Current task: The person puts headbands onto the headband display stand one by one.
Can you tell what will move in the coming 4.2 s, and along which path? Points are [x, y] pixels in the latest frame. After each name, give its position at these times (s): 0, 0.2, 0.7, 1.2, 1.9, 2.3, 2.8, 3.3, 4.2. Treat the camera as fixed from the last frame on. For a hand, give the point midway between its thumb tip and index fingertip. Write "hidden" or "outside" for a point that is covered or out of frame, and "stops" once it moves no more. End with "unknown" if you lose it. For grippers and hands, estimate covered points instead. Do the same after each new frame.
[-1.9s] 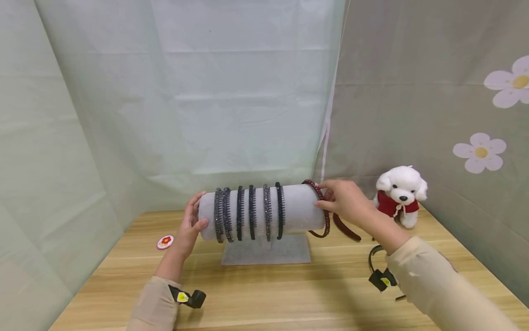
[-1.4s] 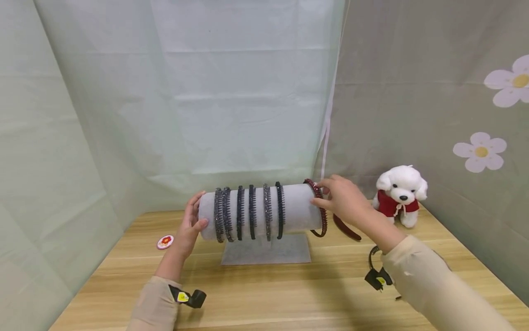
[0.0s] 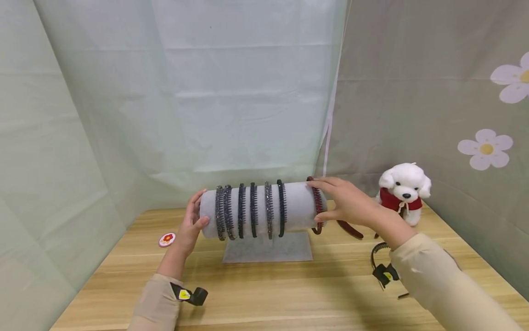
red beaded headband: [318, 203] [315, 204] [304, 205] [298, 204] [294, 206] stops
right hand: [303, 201] [300, 200] [289, 197] [283, 195] [278, 193] [278, 190] [286, 190] [316, 197] [357, 225]

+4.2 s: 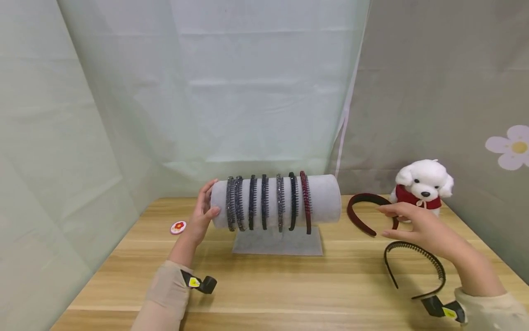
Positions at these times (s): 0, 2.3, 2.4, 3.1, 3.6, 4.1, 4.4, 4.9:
black toothed headband: [414, 265] [417, 265] [417, 264] [414, 248] [404, 225] [389, 210] [377, 199] hidden
right hand: [372, 223] [421, 249] [421, 249] [415, 232] [399, 212] [382, 200] [369, 191] unknown

